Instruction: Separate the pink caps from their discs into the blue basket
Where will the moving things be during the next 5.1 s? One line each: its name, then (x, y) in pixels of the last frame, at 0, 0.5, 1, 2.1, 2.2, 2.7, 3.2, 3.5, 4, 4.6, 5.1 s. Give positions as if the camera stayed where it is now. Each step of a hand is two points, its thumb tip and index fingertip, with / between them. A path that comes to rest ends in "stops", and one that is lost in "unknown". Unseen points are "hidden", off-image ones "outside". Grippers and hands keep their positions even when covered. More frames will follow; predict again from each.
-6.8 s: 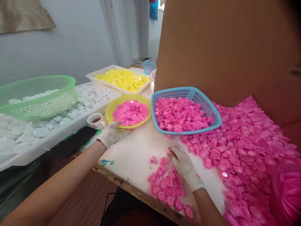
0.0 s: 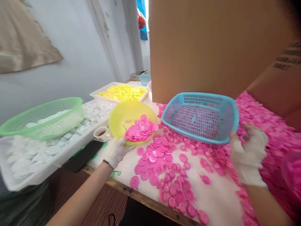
pink cap with disc: hidden hidden hidden (187, 167) (188, 167) (187, 168) (203, 145) (173, 119) stops
left hand: (130, 137)/(130, 131) (133, 134)/(138, 142) (189, 162)/(188, 163) (187, 159)/(187, 160) (187, 160)/(186, 158) (185, 162)/(185, 159) (179, 151)/(178, 153) (175, 168)/(176, 169) (181, 156)/(184, 155) (180, 152)/(181, 155) (176, 147)/(178, 151)
right hand: (228, 134)/(241, 123) (196, 155)/(190, 150) (190, 157)/(187, 156) (189, 162)/(185, 159) (189, 161)/(185, 158) (187, 158)/(185, 158) (206, 142)/(203, 137) (194, 144)/(190, 140) (172, 150)/(173, 151) (189, 152)/(183, 148) (188, 151)/(184, 148)

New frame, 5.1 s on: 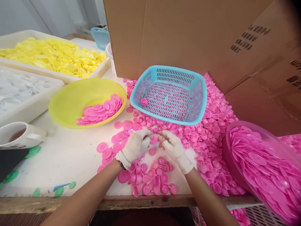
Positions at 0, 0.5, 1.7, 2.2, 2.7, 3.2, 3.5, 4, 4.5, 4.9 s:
pink cap with disc: (155, 137) (154, 147) (154, 150) (167, 143) (155, 112) stops
pink cap with disc: hidden hidden hidden hidden hidden (167, 145) (161, 144) (157, 146) stops
left hand: (149, 137)/(151, 141) (149, 149)/(152, 151) (153, 148)/(152, 149) (154, 153)/(150, 154) (156, 166)/(158, 167) (156, 144)/(158, 146) (153, 141)/(156, 146) (155, 145)/(155, 145) (155, 147)/(154, 144) (154, 150)/(157, 146)
right hand: (161, 139)/(158, 136) (156, 148)/(152, 149) (155, 154)/(154, 149) (171, 146)/(166, 139) (148, 140)/(140, 138) (168, 145)/(167, 145) (161, 144)/(161, 147) (155, 143)/(159, 144) (155, 143)/(155, 144) (156, 144)/(154, 144)

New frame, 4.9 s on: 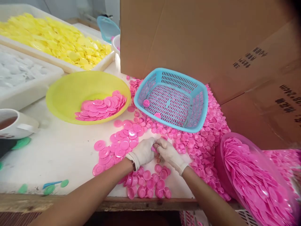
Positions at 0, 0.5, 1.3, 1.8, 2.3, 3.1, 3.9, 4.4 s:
pink cap with disc: (154, 148) (192, 99) (147, 101) stops
pink cap with disc: hidden hidden (163, 151) (156, 153) (155, 151) (180, 112) (151, 105) (151, 105)
pink cap with disc: hidden hidden hidden hidden hidden hidden (169, 146) (162, 153)
left hand: (153, 154)/(156, 149) (160, 169)/(159, 167) (153, 149)/(155, 153) (157, 155)/(155, 156) (153, 156)/(155, 154) (148, 172)/(151, 171) (156, 158)/(156, 159) (152, 152)/(155, 156)
right hand: (155, 148)/(153, 147) (199, 132)/(196, 124) (163, 149)/(163, 147) (156, 154)/(157, 155) (155, 152)/(154, 153) (173, 139)/(171, 132) (170, 147)/(170, 144) (163, 153)/(164, 152)

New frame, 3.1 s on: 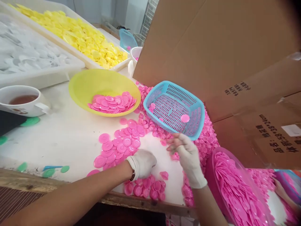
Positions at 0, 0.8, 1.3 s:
pink cap with disc: (185, 118) (158, 109) (158, 109)
pink cap with disc: hidden (170, 148) (162, 154)
left hand: (148, 170)/(150, 169) (155, 158)/(156, 159) (153, 152)/(155, 156)
right hand: (177, 140)/(174, 134) (170, 149)/(170, 147) (163, 154)/(163, 154)

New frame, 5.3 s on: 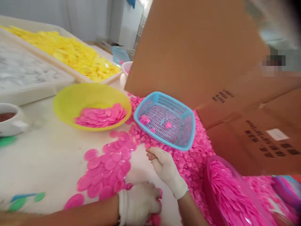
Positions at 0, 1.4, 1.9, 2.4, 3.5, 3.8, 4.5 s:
pink cap with disc: hidden (157, 168) (172, 153) (168, 160) (148, 174) (148, 173) (145, 174)
right hand: (152, 156)/(147, 152) (163, 166)/(161, 170) (185, 155)/(179, 157) (183, 159)/(177, 163) (149, 171)/(149, 172) (149, 171)/(147, 173) (147, 179)/(144, 171)

